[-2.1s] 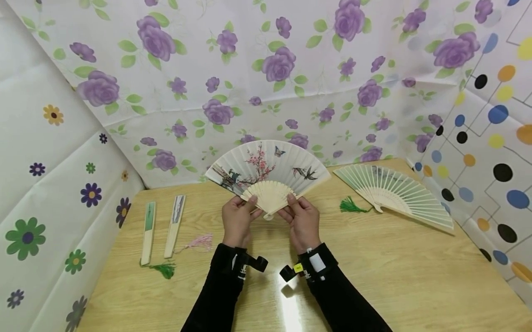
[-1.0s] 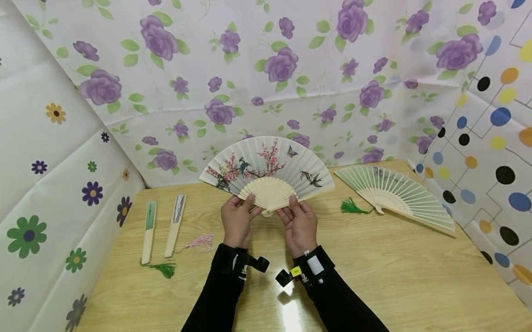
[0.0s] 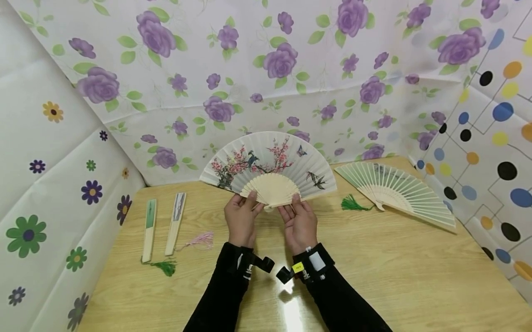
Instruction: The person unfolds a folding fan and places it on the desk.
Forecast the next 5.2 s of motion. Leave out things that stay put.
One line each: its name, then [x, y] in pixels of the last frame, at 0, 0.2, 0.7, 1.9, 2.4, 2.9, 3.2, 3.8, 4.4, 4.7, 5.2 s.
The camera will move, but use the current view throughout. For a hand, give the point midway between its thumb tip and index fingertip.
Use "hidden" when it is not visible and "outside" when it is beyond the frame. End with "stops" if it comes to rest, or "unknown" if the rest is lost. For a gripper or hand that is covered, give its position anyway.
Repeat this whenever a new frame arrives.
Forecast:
folding fan with painted birds and blossoms: [270, 167] [269, 167] [269, 165] [309, 193] [334, 217] [342, 222] [344, 221] [344, 225] stops
white folding fan with pink tassel: [175, 223] [175, 223] [175, 223] [175, 223] [175, 223] [175, 223] [175, 223] [175, 223] [175, 223] [177, 218] [198, 232]
left hand: [251, 189] [252, 189] [250, 189] [281, 203] [304, 223] [312, 228] [313, 230] [308, 234] [202, 218] [195, 234] [193, 237]
right hand: [289, 192] [289, 193] [290, 191] [321, 220] [353, 241] [361, 246] [366, 251] [349, 261] [264, 231] [246, 223] [247, 220]

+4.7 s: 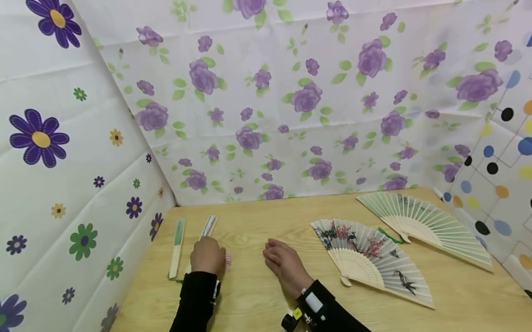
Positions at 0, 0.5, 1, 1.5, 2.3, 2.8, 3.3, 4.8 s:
white folding fan with pink tassel: [205, 233] [223, 249] [256, 244] [294, 234] [297, 235] [297, 234] [298, 233] [300, 232]
left hand: [220, 252] [217, 254] [254, 236] [290, 239] [296, 238] [296, 237] [297, 235] [299, 240]
right hand: [268, 244] [269, 241] [269, 231] [290, 222] [293, 223] [293, 222] [294, 221] [298, 220]

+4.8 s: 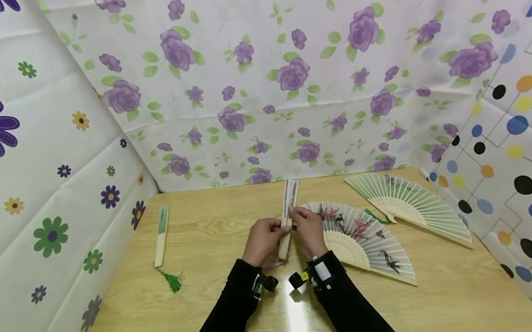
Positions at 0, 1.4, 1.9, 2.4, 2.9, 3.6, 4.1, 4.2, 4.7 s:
white folding fan with pink tassel: [287, 219] [287, 214] [288, 213] [288, 211] [287, 208] [284, 204] [283, 202] stops
left hand: [286, 226] [285, 224] [287, 225] [285, 223] [284, 221] [280, 218] [278, 215] stops

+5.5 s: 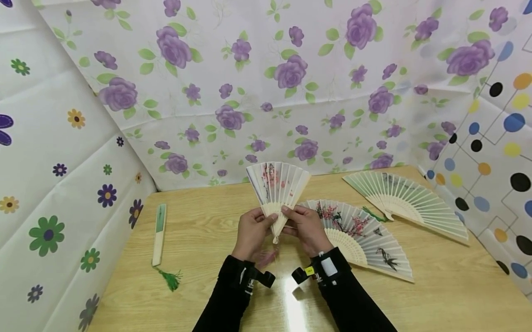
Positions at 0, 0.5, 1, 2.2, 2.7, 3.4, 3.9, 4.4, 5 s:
white folding fan with pink tassel: [278, 196] [279, 196] [277, 196] [277, 192] [275, 188] [274, 187] [274, 184] stops
left hand: [273, 210] [274, 211] [272, 214] [269, 210] [266, 208] [264, 207] stops
right hand: [279, 207] [285, 206] [286, 207] [287, 201] [288, 201] [287, 199] [290, 198] stops

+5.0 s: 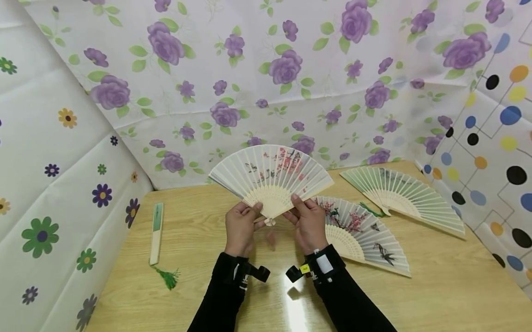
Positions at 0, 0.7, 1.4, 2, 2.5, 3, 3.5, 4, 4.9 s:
white folding fan with pink tassel: [271, 179] [269, 177] [267, 176] [267, 172] [265, 172] [265, 171] [264, 172] [255, 231] [280, 264]
left hand: [258, 201] [255, 199] [252, 199] [252, 198] [249, 197] [250, 199] [243, 202] [221, 249] [240, 275]
right hand: [288, 193] [287, 194] [287, 194] [293, 193] [292, 193] [297, 192] [297, 195] [303, 268] [330, 302]

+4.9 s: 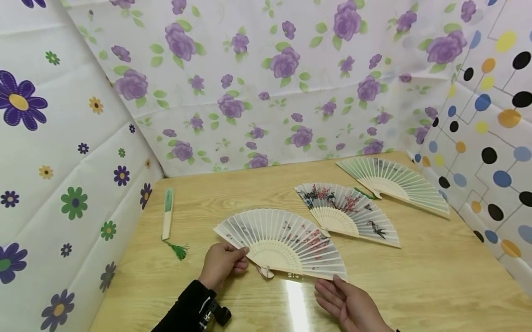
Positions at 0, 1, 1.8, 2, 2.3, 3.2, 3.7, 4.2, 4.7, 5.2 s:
white folding fan with pink tassel: [279, 242] [284, 249] [269, 248] stops
green folding fan with green tassel: [168, 214] [168, 214] [167, 208] [167, 209] [173, 213] [249, 186] [268, 192] [273, 190] [274, 186] [273, 185]
left hand: [244, 249] [244, 263] [177, 214] [178, 221] [170, 220] [248, 195] [267, 203] [272, 202] stops
right hand: [324, 273] [332, 287] [240, 196] [232, 202] [233, 202] [242, 184] [263, 187] [269, 186] stops

